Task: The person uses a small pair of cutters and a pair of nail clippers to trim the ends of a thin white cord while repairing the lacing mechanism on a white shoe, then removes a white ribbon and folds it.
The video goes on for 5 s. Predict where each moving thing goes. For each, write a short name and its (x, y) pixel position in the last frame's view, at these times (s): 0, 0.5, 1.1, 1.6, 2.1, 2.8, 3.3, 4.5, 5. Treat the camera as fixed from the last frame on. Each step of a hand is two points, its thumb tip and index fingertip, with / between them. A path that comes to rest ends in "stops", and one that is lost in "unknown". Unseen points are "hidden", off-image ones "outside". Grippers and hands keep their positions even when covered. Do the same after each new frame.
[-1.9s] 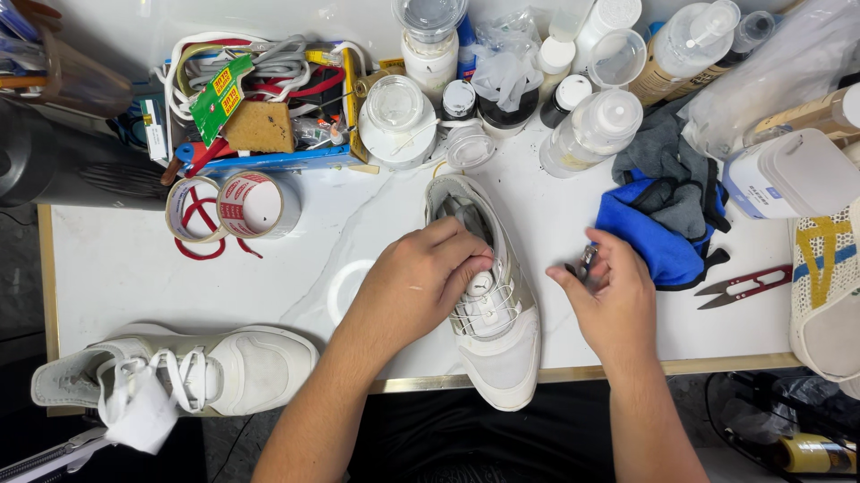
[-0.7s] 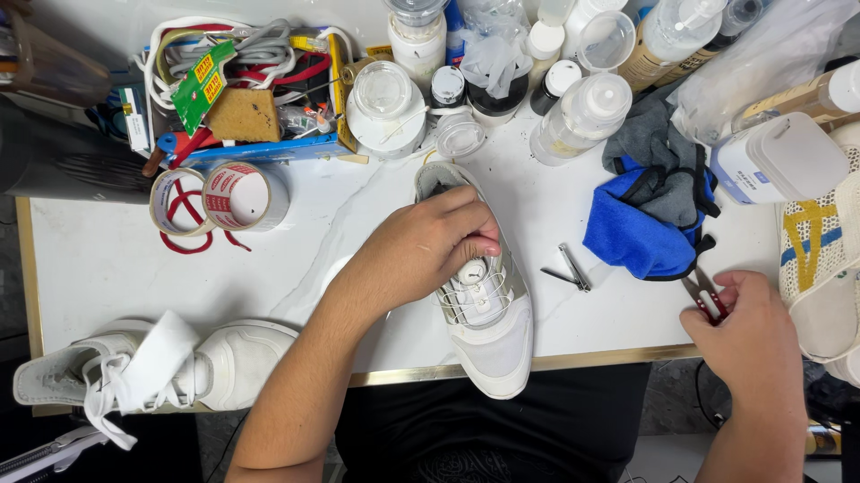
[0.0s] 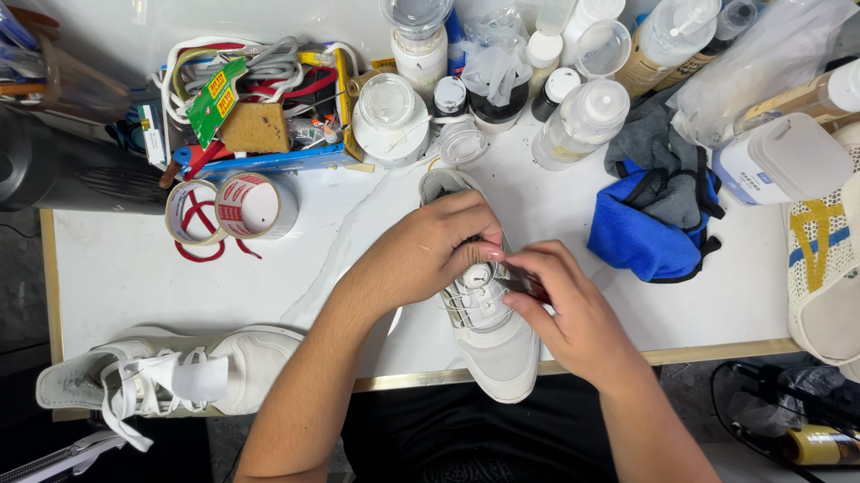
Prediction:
white sneaker with lacing dial: (489, 314) (487, 315) (487, 314) (488, 308) (482, 302) (477, 290) (469, 292) (452, 271) (448, 285)
metal nail clippers: hidden hidden hidden hidden hidden (575, 276) (542, 308) (541, 316) (543, 288)
red-handled thread snips: (527, 283) (523, 275) (518, 270) (542, 268) (567, 251) (578, 242) (592, 259) stops
thin white cord: (478, 298) (479, 300) (479, 298) (493, 274) (484, 279) (484, 284) (474, 291) (454, 281) (455, 293)
left hand: (501, 257)/(491, 244) (507, 252)/(492, 238) (508, 252)/(493, 238) (488, 278)/(486, 242) (485, 233)/(473, 224) (460, 302)/(447, 279) (442, 301)/(436, 286) (429, 299)/(425, 298) (420, 335)/(417, 327)
right hand: (513, 300)/(516, 263) (496, 278)/(502, 262) (490, 275)/(503, 261) (511, 267)/(515, 249) (552, 256)/(567, 227) (553, 289)/(570, 270) (539, 324)/(548, 286) (530, 321)/(546, 289) (534, 286)/(547, 256)

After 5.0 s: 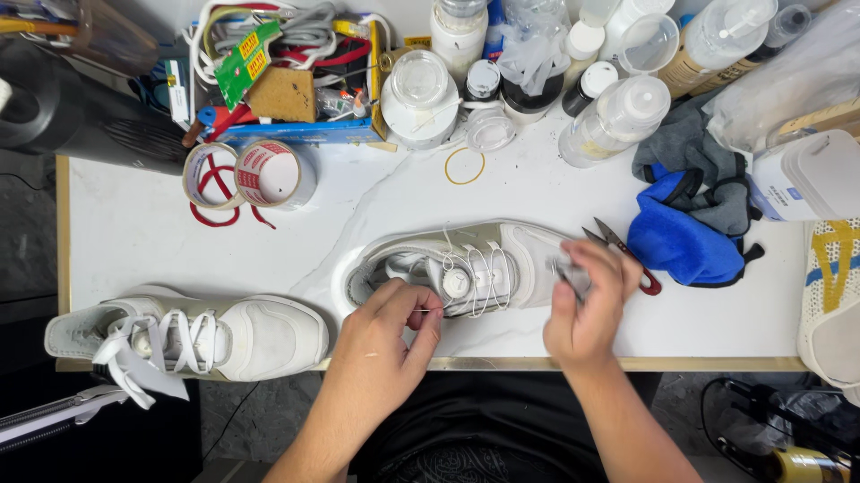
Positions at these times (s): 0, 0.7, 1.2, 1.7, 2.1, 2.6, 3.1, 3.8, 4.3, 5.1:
white sneaker with lacing dial: (470, 268) (476, 265) (470, 266) (473, 266) (474, 267) (473, 267) (475, 268) (467, 270) (471, 277) (451, 267)
metal nail clippers: (568, 279) (470, 337) (473, 337) (477, 337) (471, 337) (466, 341) (487, 341) (568, 269) stops
thin white cord: (478, 276) (473, 275) (472, 273) (474, 273) (475, 273) (476, 274) (477, 267) (444, 240) stops
left hand: (438, 315)/(435, 307) (456, 325)/(450, 315) (458, 330)/(454, 320) (457, 335)/(456, 322) (458, 336)/(458, 321) (456, 340)/(455, 325) (427, 309)/(424, 302) (434, 305)/(430, 270) (459, 295)/(445, 257) (435, 303)/(441, 262)
right hand: (557, 277)/(572, 249) (495, 331)/(452, 323) (496, 328)/(454, 332) (494, 324)/(459, 341) (487, 330)/(452, 342) (477, 344)/(451, 346) (496, 355)/(472, 348) (566, 275)/(555, 265) (560, 272)/(565, 252) (459, 295)/(458, 261)

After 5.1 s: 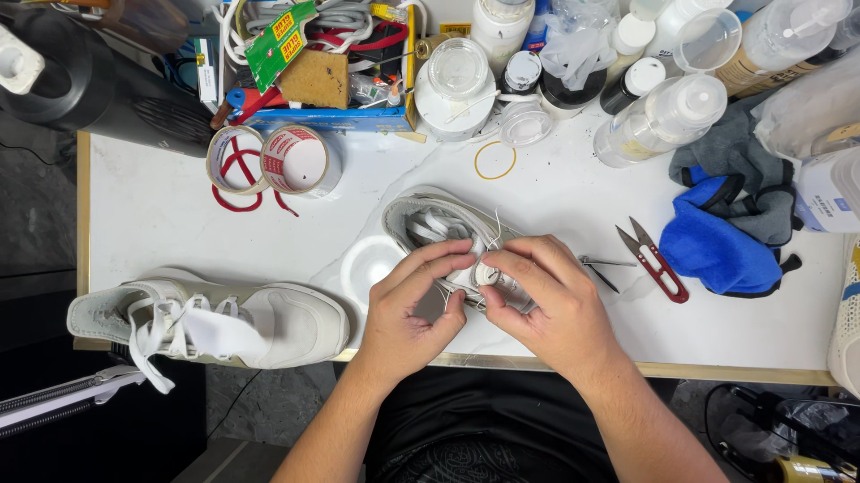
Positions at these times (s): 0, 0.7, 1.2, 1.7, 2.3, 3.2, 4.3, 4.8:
white sneaker with lacing dial: (481, 263) (483, 267) (484, 266) (485, 267) (485, 266) (489, 266) (494, 266) (471, 285)
thin white cord: (493, 239) (493, 239) (493, 239) (493, 239) (493, 239) (493, 239) (493, 239) (478, 298)
left hand: (462, 299)/(471, 257) (464, 297)/(476, 255) (465, 298)/(477, 257) (464, 297)/(478, 257) (463, 297)/(477, 257) (460, 296)/(481, 256) (462, 273)/(475, 249) (459, 312)/(455, 291)
right hand: (486, 291)/(489, 257) (487, 287)/(505, 262) (489, 294)/(506, 261) (488, 294)/(503, 263) (492, 300)/(512, 270) (482, 292)/(508, 270) (508, 287)/(530, 237) (481, 308)/(501, 266)

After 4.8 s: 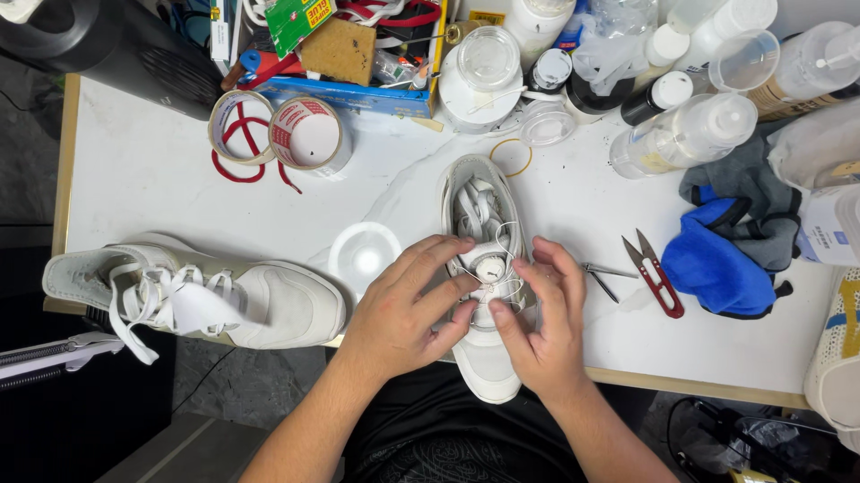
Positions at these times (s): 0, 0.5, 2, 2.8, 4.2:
thin white cord: (494, 293) (472, 304) (518, 298) (481, 278) (528, 295)
left hand: (473, 306)/(473, 284) (470, 306)/(462, 302) (473, 314)/(472, 294) (328, 260)/(348, 239) (466, 320)/(465, 311)
right hand: (492, 303)/(517, 262) (507, 287)/(515, 273) (514, 294)/(524, 261) (520, 269)/(527, 267) (545, 273)/(555, 276)

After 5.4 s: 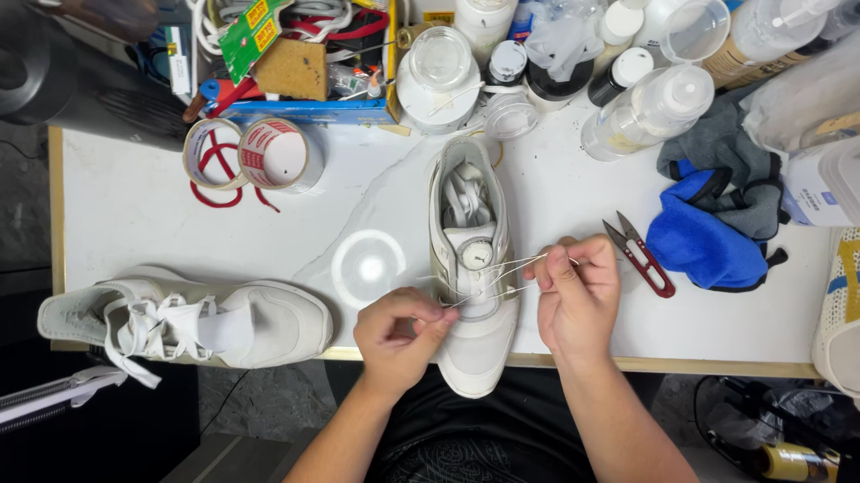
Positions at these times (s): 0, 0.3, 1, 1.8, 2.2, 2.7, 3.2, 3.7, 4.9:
thin white cord: (508, 275) (514, 268) (501, 283) (507, 285) (537, 278) (740, 330) (571, 307) (557, 300) (446, 268)
left hand: (455, 307)/(436, 304) (464, 315)/(454, 300) (446, 309)/(426, 282) (359, 290)/(344, 262) (493, 311)/(470, 265) (518, 326)/(496, 289) (561, 348)/(572, 343) (496, 277)/(501, 254) (444, 267)/(442, 239)
right hand: (558, 251)/(569, 256) (560, 273)/(555, 242) (610, 242)/(599, 220) (533, 284)/(531, 276) (596, 253)/(590, 250) (819, 299)/(789, 309) (697, 314)/(688, 306) (632, 296)/(618, 291) (485, 324)/(477, 217)

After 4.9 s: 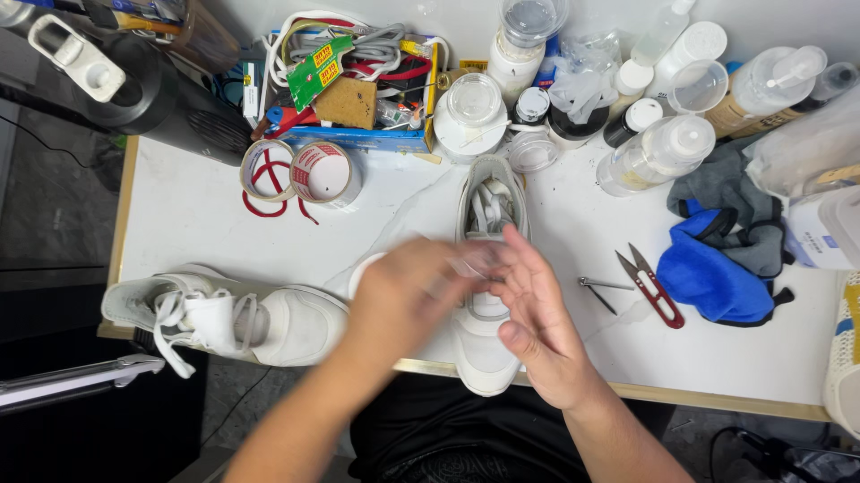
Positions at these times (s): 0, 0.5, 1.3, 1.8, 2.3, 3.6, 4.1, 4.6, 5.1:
white sneaker with lacing dial: (490, 282) (490, 282) (490, 282) (490, 282) (490, 282) (487, 278) (515, 286) (534, 286) (537, 283)
metal nail clippers: (598, 290) (598, 287) (599, 284) (611, 284) (623, 283) stops
thin white cord: (481, 266) hidden hidden (277, 63) stops
flat white ribbon lace: (490, 207) (490, 207) (490, 207) (490, 221) (509, 181) (426, 355) stops
small metal blade tool: hidden hidden hidden hidden hidden (445, 270) (478, 279) (519, 279) (524, 276)
left hand: (475, 272)/(475, 246) (245, 39)/(237, 26) (246, 92)/(248, 60) (482, 220)/(498, 210) (496, 194)/(477, 182) (444, 284)/(444, 301) (478, 292)/(489, 301) (519, 290)/(523, 305) (522, 291)/(527, 306)
right hand: (509, 321)/(506, 230) (551, 321)/(558, 279) (600, 300)/(605, 278) (555, 310)/(558, 291) (546, 310)/(549, 287) (475, 259)/(467, 246) (527, 273)/(505, 260) (539, 299)/(545, 266) (537, 295)/(551, 262)

